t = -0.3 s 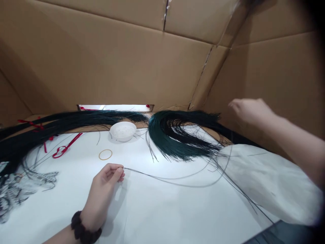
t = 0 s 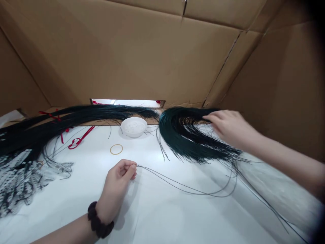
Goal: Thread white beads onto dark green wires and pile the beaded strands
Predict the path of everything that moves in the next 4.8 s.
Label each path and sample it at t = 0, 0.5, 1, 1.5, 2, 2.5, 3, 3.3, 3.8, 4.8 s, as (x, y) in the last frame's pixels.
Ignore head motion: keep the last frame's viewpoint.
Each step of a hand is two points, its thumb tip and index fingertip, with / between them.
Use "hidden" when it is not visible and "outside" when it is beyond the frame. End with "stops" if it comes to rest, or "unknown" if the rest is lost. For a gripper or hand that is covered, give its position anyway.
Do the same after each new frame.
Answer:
pair of thin dark green wires: (208, 194) (187, 188) (189, 191) (186, 185) (182, 151) (169, 159) (174, 165) (176, 165) stops
left hand: (137, 164)/(136, 168) (135, 165)/(135, 168) (137, 167)/(138, 166) (135, 167)/(136, 168) (135, 167)/(133, 170) (136, 168)/(135, 170) (138, 167)/(137, 171) (138, 168)/(137, 172) (137, 169)/(137, 173) (139, 170)/(137, 176)
right hand: (212, 128)/(203, 123) (140, 168)/(139, 170) (141, 168)/(141, 172) (142, 164)/(143, 168) (189, 144)/(193, 149) (173, 148)/(170, 146) (140, 167)/(137, 172) (142, 168)/(140, 172) (143, 169)/(142, 172) (144, 169)/(144, 172)

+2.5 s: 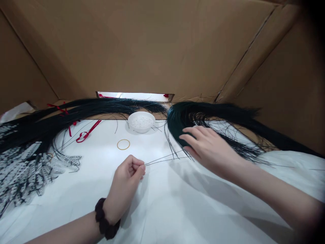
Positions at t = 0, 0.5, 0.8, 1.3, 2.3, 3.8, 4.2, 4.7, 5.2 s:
pair of thin dark green wires: (180, 157) (186, 164) (189, 165) (186, 164) (189, 165) stops
left hand: (144, 166)/(144, 168) (146, 165)/(145, 168) (147, 166)/(146, 169) (146, 166)/(145, 171) (147, 167)/(146, 174) (148, 123)/(144, 124) (143, 121)/(143, 121) (143, 117)/(145, 117) (142, 118)/(142, 117)
right hand: (185, 146)/(181, 143) (149, 165)/(146, 169) (151, 166)/(148, 170) (152, 166)/(151, 170) (153, 167)/(153, 170) (151, 172)/(146, 175) (151, 174)/(145, 177) stops

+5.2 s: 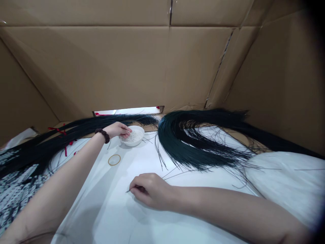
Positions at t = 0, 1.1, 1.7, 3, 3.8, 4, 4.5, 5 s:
left hand: (131, 133)/(132, 132) (139, 162)/(142, 162) (140, 147)/(139, 151) (131, 133)/(132, 134) (131, 134)/(130, 137) (132, 141)/(129, 141) (130, 138)/(131, 140) (133, 135)/(133, 136)
right hand: (135, 190)/(131, 193) (131, 201)/(131, 204) stops

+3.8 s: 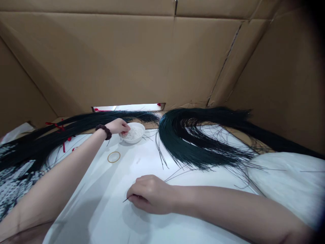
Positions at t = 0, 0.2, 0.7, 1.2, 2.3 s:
left hand: (131, 131)/(130, 134) (132, 138)/(129, 138) (130, 135)/(131, 137) (133, 132)/(133, 133) (133, 132)/(130, 134)

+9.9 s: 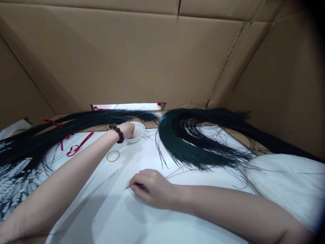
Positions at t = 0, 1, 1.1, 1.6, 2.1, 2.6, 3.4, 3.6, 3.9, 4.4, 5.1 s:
pair of thin dark green wires: (176, 174) (177, 171) (177, 170) (177, 171) (180, 170) (180, 170) (179, 170) (179, 170) (179, 169) (179, 169) (183, 167)
pinch of small white beads: hidden hidden hidden (130, 124) (133, 155) (133, 158) (133, 158) (133, 158) (133, 158) (133, 158) hidden
left hand: (137, 136)/(133, 137) (134, 129)/(132, 133) (134, 130)/(132, 132) (130, 125)/(130, 126) (128, 153)/(130, 156) (116, 163)/(115, 168) (126, 154)/(127, 159) (125, 151)/(129, 154) (126, 150)/(132, 151) (127, 151)/(132, 151) (137, 158)/(137, 156)
right hand: (135, 186)/(131, 189) (139, 173)/(136, 176) (138, 174)/(136, 177) (139, 173)/(136, 176) (145, 158)/(144, 162) (144, 159)/(144, 163) (144, 159)/(143, 163) (144, 159)/(143, 163) (145, 158)/(144, 162) (145, 158)/(144, 162) (148, 149)/(147, 153)

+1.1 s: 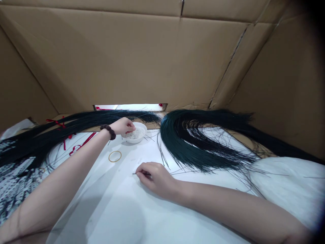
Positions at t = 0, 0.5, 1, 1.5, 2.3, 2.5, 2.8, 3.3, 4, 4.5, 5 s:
pair of thin dark green wires: (179, 172) (179, 173) (182, 172) (182, 172) (182, 172) (181, 171) (181, 171) (181, 171) (185, 169) stops
pinch of small white beads: hidden (132, 125) (134, 156) (134, 158) (134, 158) (134, 158) (134, 158) (134, 158) hidden hidden hidden
left hand: (136, 130)/(133, 133) (132, 125)/(132, 127) (129, 153)/(132, 157) (118, 164)/(117, 169) (128, 155)/(129, 159) (127, 151)/(130, 154) (128, 151)/(134, 152) (129, 151)/(134, 152) (139, 159)/(139, 157) (140, 160)/(138, 165) (140, 158)/(140, 161)
right hand: (140, 175)/(137, 178) (141, 174)/(138, 177) (147, 159)/(145, 163) (146, 160)/(145, 164) (146, 160)/(145, 164) (146, 160)/(145, 164) (146, 159)/(145, 163) (147, 159)/(146, 163) (150, 150)/(149, 154) (148, 153)/(146, 157) (147, 156)/(146, 160)

